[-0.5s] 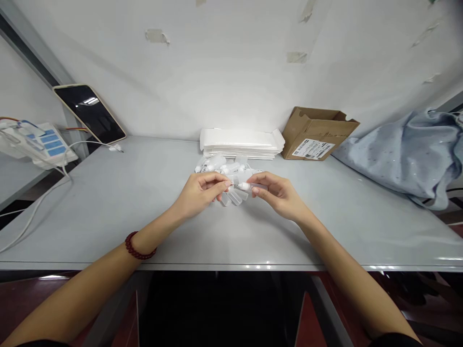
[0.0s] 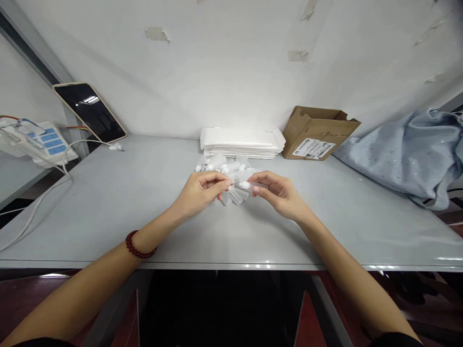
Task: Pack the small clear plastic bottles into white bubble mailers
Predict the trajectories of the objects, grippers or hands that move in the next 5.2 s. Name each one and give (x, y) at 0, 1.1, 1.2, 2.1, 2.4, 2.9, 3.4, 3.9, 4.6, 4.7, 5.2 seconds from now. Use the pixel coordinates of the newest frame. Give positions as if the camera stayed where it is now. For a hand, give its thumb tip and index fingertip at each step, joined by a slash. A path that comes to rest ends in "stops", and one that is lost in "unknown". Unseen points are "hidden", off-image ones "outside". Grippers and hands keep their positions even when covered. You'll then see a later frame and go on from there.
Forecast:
left hand: (232, 183)/(231, 189) (232, 186)/(232, 192) (232, 186)/(232, 191) (232, 186)/(230, 194) (232, 188)/(232, 195) (233, 189)/(235, 190) (232, 191)/(235, 194) (232, 195)/(236, 199) stops

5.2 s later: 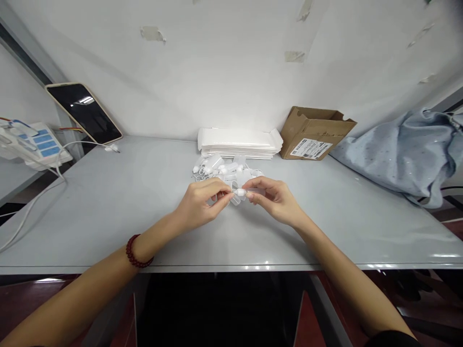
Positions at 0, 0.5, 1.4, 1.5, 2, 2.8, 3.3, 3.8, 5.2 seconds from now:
small clear plastic bottle: (247, 193) (262, 181) (262, 181) (262, 181) (262, 181) hidden hidden hidden hidden
white bubble mailer: (239, 136) (239, 136) (231, 134) (229, 130) (246, 166) (267, 197) (284, 179) (280, 183) (270, 186)
left hand: (233, 194)/(235, 199) (210, 172)/(211, 176) (202, 165)/(205, 173) (184, 152)/(190, 163) (213, 173)/(216, 149) (236, 204)/(232, 210) (213, 172)/(213, 176) (216, 170)/(215, 172) (212, 172)/(214, 175)
right hand: (246, 195)/(242, 192) (253, 166)/(251, 158) (257, 136)/(247, 135) (262, 135)/(250, 129) (285, 156)/(276, 159) (243, 216)/(232, 171) (268, 184)/(259, 160) (262, 187)/(254, 165) (258, 190)/(251, 167)

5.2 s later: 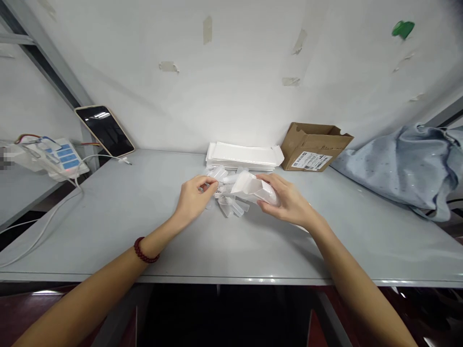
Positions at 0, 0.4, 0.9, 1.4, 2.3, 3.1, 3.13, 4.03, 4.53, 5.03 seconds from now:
white bubble mailer: (271, 198) (270, 200) (263, 206) (276, 197) (269, 205) (263, 208) (263, 208) (287, 224) (301, 221) (320, 187)
small clear plastic bottle: (223, 188) (233, 193) hidden hidden hidden hidden hidden hidden hidden hidden
small clear plastic bottle: hidden hidden hidden (233, 204) (248, 206) hidden hidden hidden hidden hidden
left hand: (216, 183)/(218, 186) (219, 190)/(221, 196) (230, 194)/(231, 200) (225, 203)/(228, 196) (237, 202)/(236, 210) (232, 207)/(221, 218) (231, 207)/(222, 220) (242, 231)/(253, 228) (244, 226)/(249, 234) (243, 221)/(252, 217)
right hand: (260, 201)/(253, 179) (256, 206)/(249, 184) (251, 215)/(241, 189) (264, 199)/(257, 178) (252, 214)/(241, 189) (241, 225)/(240, 182) (241, 228)/(240, 184) (258, 242)/(250, 239) (269, 221)/(267, 213) (280, 170)/(282, 176)

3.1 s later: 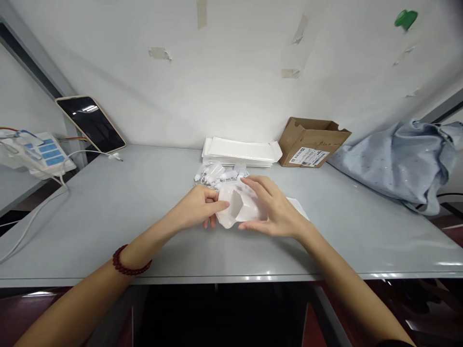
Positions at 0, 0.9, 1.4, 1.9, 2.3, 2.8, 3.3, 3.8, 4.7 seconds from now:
white bubble mailer: (263, 206) (288, 222) (303, 220) (319, 183) (309, 179) (305, 179) (286, 175) (295, 176) (295, 176)
white bubble mailer: (242, 148) (242, 148) (242, 148) (242, 148) (242, 148) (242, 148) (242, 148) (246, 146) (260, 196)
left hand: (230, 206)/(220, 218) (241, 229)/(252, 226) (243, 225)/(248, 233) (242, 219)/(251, 216) (240, 218)/(248, 219) (241, 219)/(249, 221) (238, 216)/(247, 217) (227, 197)/(233, 201) (213, 186)/(214, 186)
right hand: (240, 226)/(239, 181) (258, 241)/(249, 238) (269, 220)/(268, 212) (279, 167)/(281, 173) (285, 174)/(288, 167) (283, 183)/(273, 173) (279, 174)/(280, 164) (272, 153)/(262, 153) (281, 160)/(267, 161)

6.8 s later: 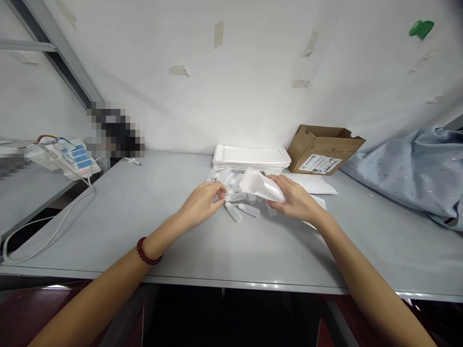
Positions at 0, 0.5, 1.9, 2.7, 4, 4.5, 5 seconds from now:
white bubble mailer: (281, 195) (280, 196) (274, 195) (266, 206) (271, 199) (267, 208) (266, 200)
left hand: (223, 199)/(226, 197) (224, 186)/(215, 184) (218, 184)/(215, 187) (238, 203)/(245, 204) (228, 195)/(229, 191) (237, 207)/(234, 224) (235, 196)/(230, 197)
right hand: (270, 201)/(264, 180) (269, 203)/(262, 181) (264, 205)/(260, 179) (256, 218)/(245, 192) (262, 211)/(253, 185) (258, 220)/(244, 194) (257, 212)/(251, 182)

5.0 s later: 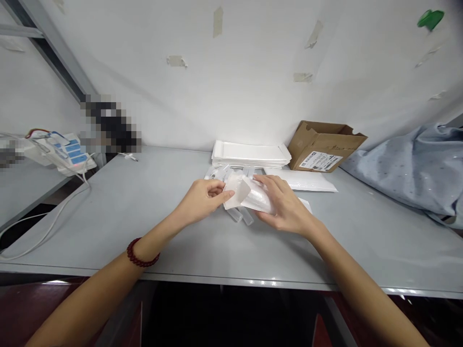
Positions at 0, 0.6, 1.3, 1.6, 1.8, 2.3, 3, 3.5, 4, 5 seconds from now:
white bubble mailer: (266, 198) (274, 207) (292, 182) (307, 168) (305, 178) (307, 177) (309, 177) (321, 177) stops
white bubble mailer: (251, 151) (251, 151) (251, 151) (251, 151) (251, 151) (251, 151) (256, 149) (279, 168) (272, 176) (274, 191)
left hand: (234, 193)/(229, 194) (233, 187)/(235, 201) (242, 182)/(241, 190) (277, 167)/(275, 169) (278, 178)/(277, 176) (274, 174)/(272, 173) (240, 157)/(243, 161) (255, 179)/(255, 183) (237, 183)/(239, 175) (247, 185)/(244, 190)
right hand: (256, 210)/(251, 179) (250, 207)/(237, 199) (270, 185)/(279, 176) (302, 165)/(304, 154) (291, 175)/(289, 168) (294, 173)/(292, 167) (286, 173)/(285, 165) (282, 176)/(271, 170) (273, 186)/(261, 169) (262, 197)/(261, 169)

